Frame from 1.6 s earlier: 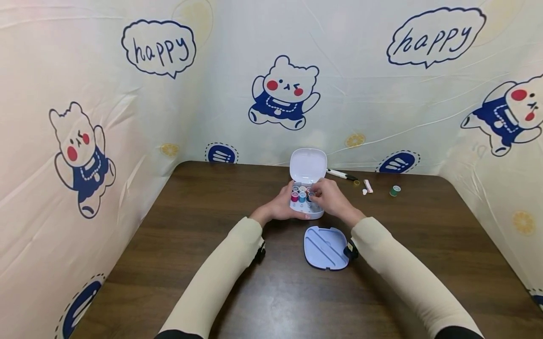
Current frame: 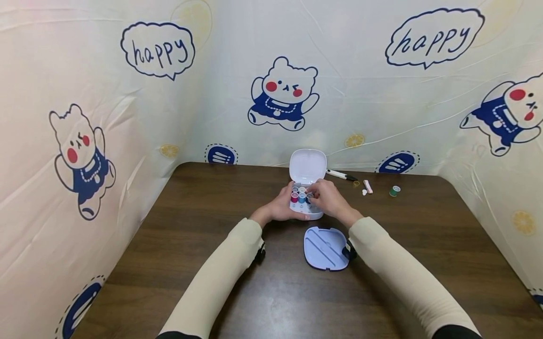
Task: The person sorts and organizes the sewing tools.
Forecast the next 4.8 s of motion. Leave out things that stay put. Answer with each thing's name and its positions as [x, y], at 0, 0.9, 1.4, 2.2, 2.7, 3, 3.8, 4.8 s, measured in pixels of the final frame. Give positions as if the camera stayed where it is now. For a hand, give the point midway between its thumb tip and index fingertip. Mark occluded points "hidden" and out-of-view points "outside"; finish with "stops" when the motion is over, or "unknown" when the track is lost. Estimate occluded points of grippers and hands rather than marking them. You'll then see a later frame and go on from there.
right hand: [300, 196] [305, 196] [313, 197] [322, 201] [335, 201] [345, 201] [365, 202] [392, 193]

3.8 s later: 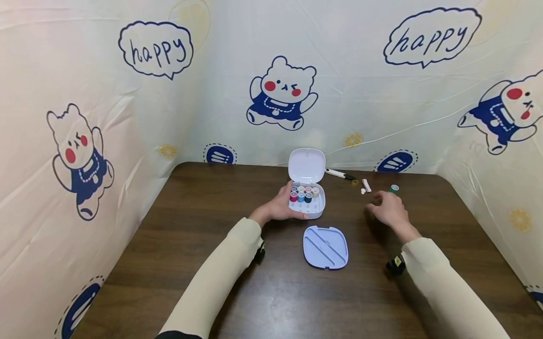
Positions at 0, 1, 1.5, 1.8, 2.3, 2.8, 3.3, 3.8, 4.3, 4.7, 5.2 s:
green thread spool: [394, 189] [394, 189] [394, 188] [391, 191] [387, 195] [377, 198] [367, 197] [359, 193] [352, 192] [347, 192] [337, 191]
right hand: [364, 201] [390, 192] [385, 186] [384, 188] [382, 190] [373, 193] [362, 191] [355, 188] [349, 187] [342, 187] [331, 186]

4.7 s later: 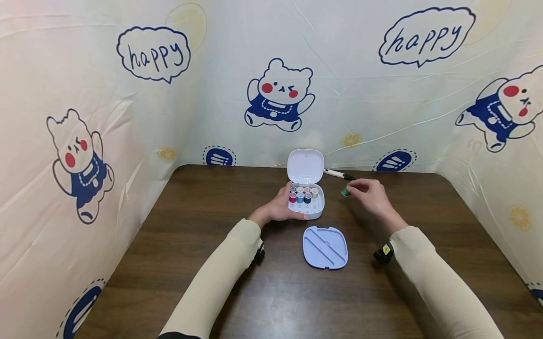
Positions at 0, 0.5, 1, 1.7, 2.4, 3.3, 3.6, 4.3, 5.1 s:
green thread spool: [345, 192] [335, 191] [323, 194] [316, 196] stops
right hand: [341, 187] [330, 186] [318, 189] [308, 193] [305, 196] [304, 198] [304, 196] [308, 198] [309, 226]

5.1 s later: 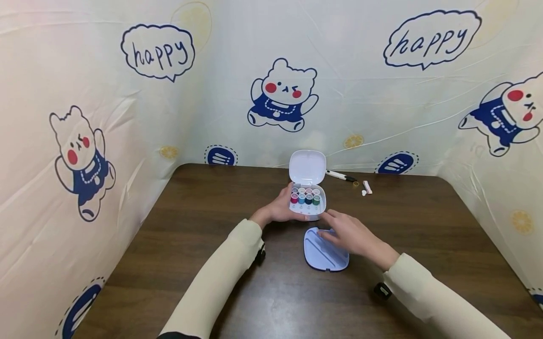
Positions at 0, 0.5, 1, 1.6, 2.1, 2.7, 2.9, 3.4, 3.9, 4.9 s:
light blue divider tray: [327, 250] [327, 250] [327, 249] [325, 249] [331, 235] [334, 220] [333, 218] [331, 213] [329, 209] [323, 203]
right hand: [311, 227] [313, 244] [314, 247] [313, 247] [319, 230] [322, 216] [321, 213] [319, 207] [318, 204] [313, 199]

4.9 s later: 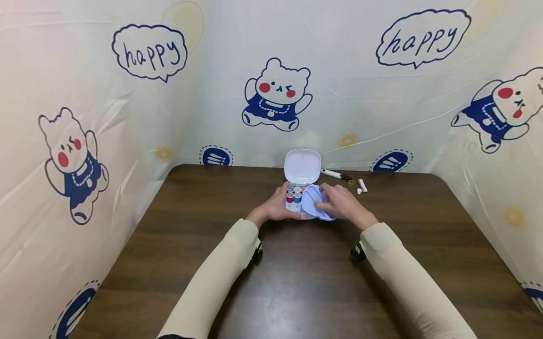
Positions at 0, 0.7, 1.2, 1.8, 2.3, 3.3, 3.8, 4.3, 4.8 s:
light blue divider tray: [319, 202] [313, 199] [306, 197] [301, 195] stops
right hand: [309, 198] [306, 196] [298, 192] [291, 191] stops

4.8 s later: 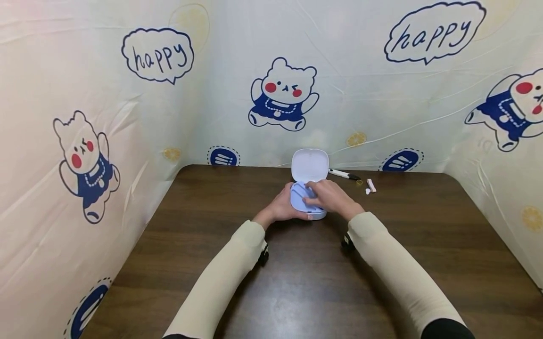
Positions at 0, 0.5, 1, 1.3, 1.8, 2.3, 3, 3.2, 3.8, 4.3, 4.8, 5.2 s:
right hand: [297, 194] [297, 196] [299, 199] [297, 197] [304, 203] [312, 207] [335, 203] [346, 199] [368, 188] [366, 187] [366, 188] [366, 193]

